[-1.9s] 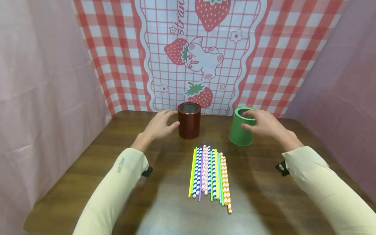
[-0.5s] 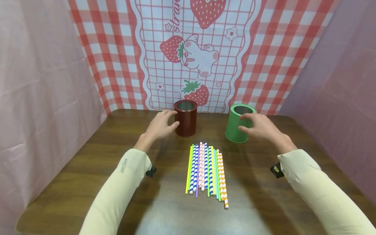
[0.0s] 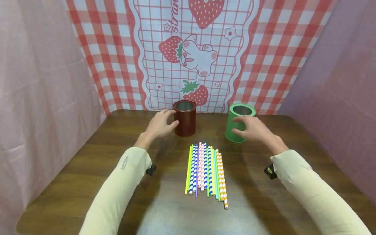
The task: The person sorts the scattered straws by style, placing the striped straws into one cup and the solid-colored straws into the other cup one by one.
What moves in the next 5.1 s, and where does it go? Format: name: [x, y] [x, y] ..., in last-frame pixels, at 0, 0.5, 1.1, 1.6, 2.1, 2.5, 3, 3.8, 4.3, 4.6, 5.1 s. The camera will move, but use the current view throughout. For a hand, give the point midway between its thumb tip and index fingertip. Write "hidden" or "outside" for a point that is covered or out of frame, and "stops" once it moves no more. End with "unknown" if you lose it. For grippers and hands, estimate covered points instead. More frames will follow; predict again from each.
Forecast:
orange-and-white striped straw: [223, 180] [223, 180] [223, 180] [223, 180] [223, 180] [223, 179] [227, 178] [228, 168] [225, 155] [221, 136] [212, 117]
left hand: [181, 116] [182, 113] [188, 108] [189, 106] [188, 105] [187, 105] [188, 106] [187, 106] [186, 108] stops
right hand: [235, 126] [231, 130] [225, 136] [223, 144] [227, 156] [226, 161] [229, 161] [227, 150] [224, 133] [226, 116] [226, 100]

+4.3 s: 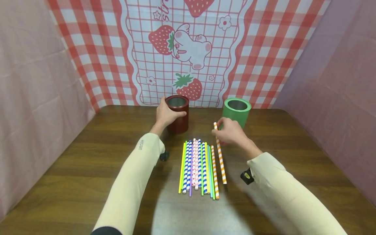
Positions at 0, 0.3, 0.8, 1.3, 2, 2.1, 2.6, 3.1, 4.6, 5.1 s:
orange-and-white striped straw: [220, 153] [216, 133] [206, 113] [200, 94] [193, 92] [191, 93] [188, 97] [185, 100] stops
right hand: [219, 129] [221, 112] [221, 95] [218, 82] [206, 83] [204, 84] [198, 91] [194, 95] [218, 151] [218, 154]

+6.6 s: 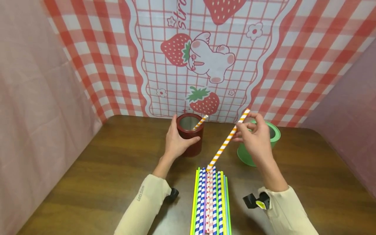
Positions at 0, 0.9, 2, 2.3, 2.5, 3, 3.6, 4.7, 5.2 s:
orange-and-white striped straw: [228, 140] [215, 108] [205, 117] [204, 119] [203, 120] [199, 122] stops
right hand: [242, 119] [232, 97] [214, 110] [212, 114] [210, 116] [207, 119] [212, 121] [225, 172] [223, 177]

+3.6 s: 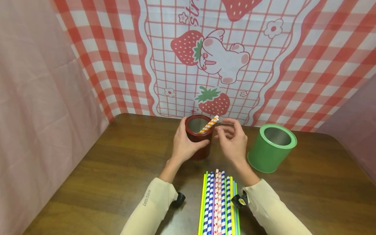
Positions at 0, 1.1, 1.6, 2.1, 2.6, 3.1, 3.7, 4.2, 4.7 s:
thick yellow straw: [233, 208] [233, 208] [232, 211] [238, 212] [239, 209] [240, 206] [236, 190] [235, 174] [237, 159]
thin light blue straw: [237, 212] [237, 212] [237, 212] [243, 215] [244, 212] [245, 210] [245, 200] [241, 207] [241, 207]
right hand: [224, 124] [235, 178] [233, 184] [234, 183] [235, 183] [235, 182] [237, 166] [240, 155] [243, 141]

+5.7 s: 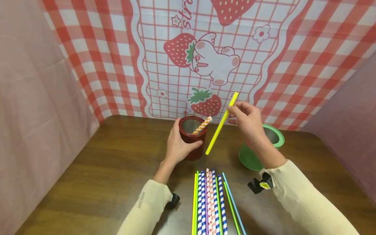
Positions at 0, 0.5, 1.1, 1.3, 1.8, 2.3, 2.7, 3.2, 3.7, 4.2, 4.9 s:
thick yellow straw: [222, 123] [217, 106] [215, 106] [213, 105] [207, 112] [204, 116] [203, 119] [202, 121] stops
right hand: [231, 107] [228, 92] [231, 95] [229, 96] [221, 102] [213, 108] [210, 113] [207, 117] [205, 120] [205, 121] [228, 122]

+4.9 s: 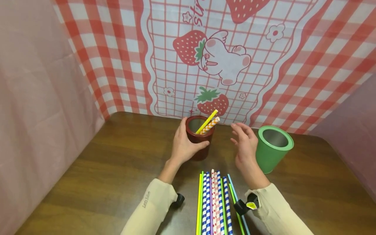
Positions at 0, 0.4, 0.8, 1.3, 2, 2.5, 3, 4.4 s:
blue-and-white striped straw: [227, 207] [227, 207] [227, 207] [227, 207] [226, 208] [227, 208] [226, 207] [217, 149]
right hand: [237, 123] [243, 142] [233, 174] [229, 182] [225, 182] [224, 182] [226, 179] [237, 123]

